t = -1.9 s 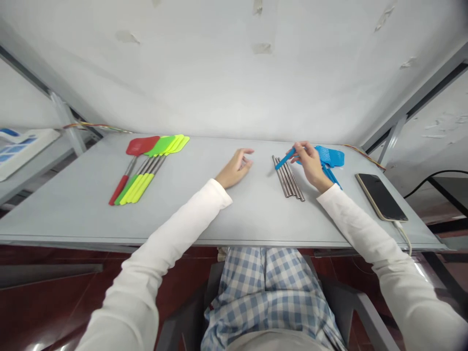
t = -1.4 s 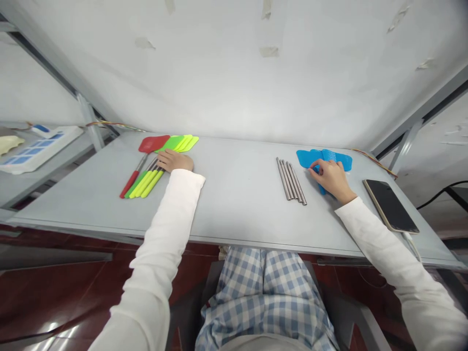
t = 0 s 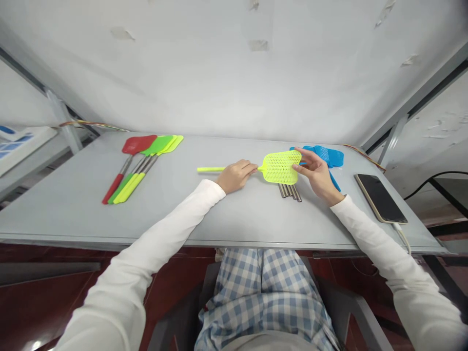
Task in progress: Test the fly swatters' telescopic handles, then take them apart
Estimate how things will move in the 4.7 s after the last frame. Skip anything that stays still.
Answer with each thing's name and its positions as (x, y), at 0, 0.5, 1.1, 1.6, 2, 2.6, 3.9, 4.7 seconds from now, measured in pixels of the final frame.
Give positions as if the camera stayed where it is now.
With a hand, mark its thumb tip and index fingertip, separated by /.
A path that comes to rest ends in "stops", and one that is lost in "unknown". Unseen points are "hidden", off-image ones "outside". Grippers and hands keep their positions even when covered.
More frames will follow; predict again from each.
neon yellow fly swatter head: (281, 167) (278, 160) (278, 164) (279, 166) (276, 165) (277, 170) (283, 166) (291, 162)
right hand: (294, 166)/(294, 152) (301, 165)/(291, 168) (297, 168)/(290, 173) (295, 165)/(293, 150) (299, 171)/(289, 175) (309, 164)/(289, 176) (293, 165)/(299, 155) (307, 158)/(309, 162)

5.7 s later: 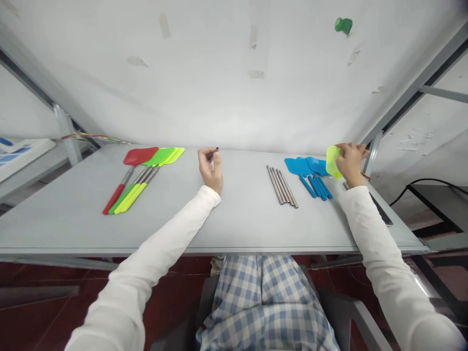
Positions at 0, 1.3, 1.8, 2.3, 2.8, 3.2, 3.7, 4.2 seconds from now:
neon yellow fly swatter head: (333, 161) (327, 172) stops
neon yellow handle grip: hidden (255, 177) (261, 178) (260, 177) (264, 182) (271, 188) (277, 184) (251, 173)
telescopic metal rod: (217, 150) (271, 184) (286, 166) (284, 167) (286, 171) (291, 175) (295, 170) (298, 180)
left hand: (216, 154)/(215, 151) (272, 196)/(278, 177) (259, 183)/(259, 182) (257, 182)/(258, 180) (261, 188)/(258, 186) (270, 196)/(263, 196) (271, 186)/(262, 200) (251, 173)/(256, 180)
right hand: (342, 154)/(334, 149) (264, 187)/(260, 186) (289, 158)/(282, 165) (289, 159)/(285, 164) (290, 159)/(290, 169) (292, 166)/(296, 172) (306, 155)/(307, 164) (304, 159)/(306, 162)

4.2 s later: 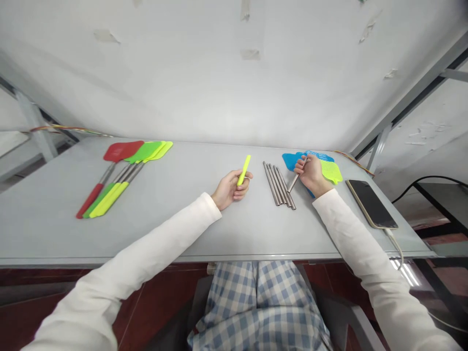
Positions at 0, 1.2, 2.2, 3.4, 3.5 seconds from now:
neon yellow handle grip: (244, 171) (247, 170) (240, 169) (290, 181) (292, 183)
telescopic metal rod: (296, 177) (293, 186) (283, 190) (280, 193) (280, 193)
left hand: (244, 171)/(249, 178) (247, 174)/(254, 177) (243, 172)/(252, 173) (229, 168)/(235, 167) (221, 165)/(226, 164)
right hand: (304, 155)/(306, 158) (282, 164)/(281, 163) (276, 174)/(277, 171) (285, 174)/(281, 165) (286, 176)/(282, 169)

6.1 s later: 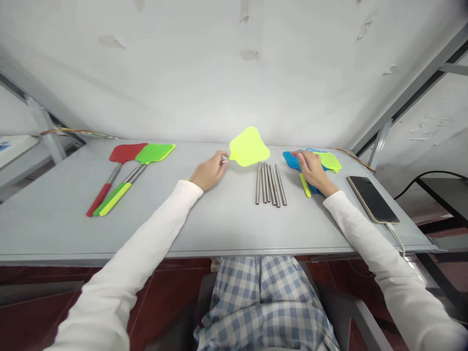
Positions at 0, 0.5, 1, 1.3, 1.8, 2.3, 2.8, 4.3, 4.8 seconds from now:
neon yellow fly swatter head: (249, 147) (271, 172) (268, 169) (269, 172) (267, 167) (265, 169) (271, 173) (266, 167) (269, 166)
neon yellow handle grip: hidden (198, 179) (194, 178) (194, 178) (192, 178) (190, 178) (192, 177) (188, 174) (186, 173)
telescopic metal rod: (225, 159) (230, 175) (227, 174) (227, 175) (225, 174) (224, 173) (227, 175) (224, 172) (223, 171)
left hand: (227, 164)/(227, 157) (244, 175)/(245, 174) (241, 174)/(242, 174) (240, 175)/(243, 176) (240, 173)/(240, 173) (237, 173)/(239, 173) (241, 175)/(243, 176) stops
right hand: (299, 156)/(292, 156) (282, 168)/(281, 175) (282, 167)/(279, 157) (285, 169)/(281, 174) (286, 166)/(281, 156) (286, 169)/(281, 173) (283, 171)/(283, 175) (284, 169)/(282, 156) (293, 155)/(284, 163)

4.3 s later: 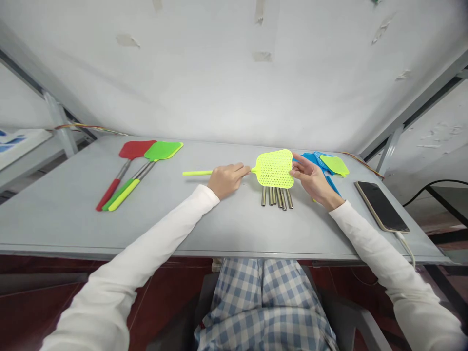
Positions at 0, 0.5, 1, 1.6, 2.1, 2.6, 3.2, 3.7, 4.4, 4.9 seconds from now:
neon yellow fly swatter head: (275, 169) (278, 168) (279, 172) (282, 164) (286, 161) (291, 139) (328, 144) (334, 159) (338, 164) (338, 164)
neon yellow handle grip: (197, 173) (195, 171) (197, 173) (201, 171) (205, 172) (251, 223) (223, 229) (232, 227) (245, 212) (267, 169)
telescopic metal rod: (233, 172) (232, 171) (234, 172) (238, 168) (240, 168) (274, 180) (241, 180) (247, 180) (251, 174) (287, 143)
left hand: (246, 171)/(247, 173) (248, 172)/(248, 174) (250, 172)/(249, 173) (251, 169)/(252, 172) (256, 169)/(256, 172) (293, 159)/(280, 170) (247, 160)/(237, 172) (254, 161)/(244, 175) (253, 167)/(253, 165) (265, 172)/(268, 174)
right hand: (291, 171)/(289, 158) (302, 158)/(291, 166) (290, 172)/(286, 172) (290, 166)/(284, 159) (292, 161)/(291, 158) (301, 107)/(299, 132) (336, 118)/(332, 139) (326, 145)/(332, 153) (264, 151)/(265, 161) (296, 119)/(290, 135)

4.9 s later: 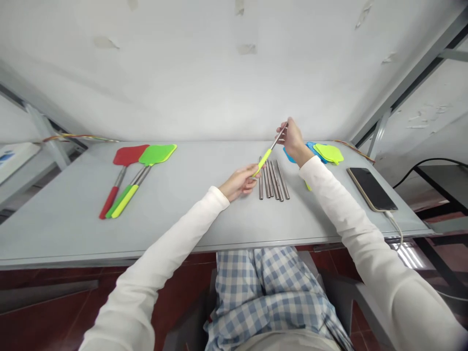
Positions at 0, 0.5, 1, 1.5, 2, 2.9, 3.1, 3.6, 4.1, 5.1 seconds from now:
neon yellow handle grip: (262, 163) (260, 165) (258, 167) (215, 174) (233, 171) (301, 170) (299, 174) (299, 180) stops
telescopic metal rod: (279, 137) (276, 142) (274, 143) (251, 167) (253, 166) (256, 162) (251, 162) (236, 167) (221, 173) (221, 173)
bunch of metal rods: (272, 180) (272, 180) (272, 180) (272, 180) (272, 180) (274, 179) (265, 178) (239, 179) stops
green fly swatter: (138, 175) (138, 175) (138, 175) (138, 175) (138, 175) (138, 175) (138, 175) (138, 175) (140, 172) (263, 170)
right hand: (286, 111)/(282, 127) (287, 127)/(278, 133) (291, 118)/(280, 137) (252, 153)/(247, 151) (250, 163)/(248, 163) (295, 162)/(294, 156) (292, 167)/(290, 163) (296, 168)/(289, 164) (293, 168)/(288, 165) (295, 153)/(290, 153)

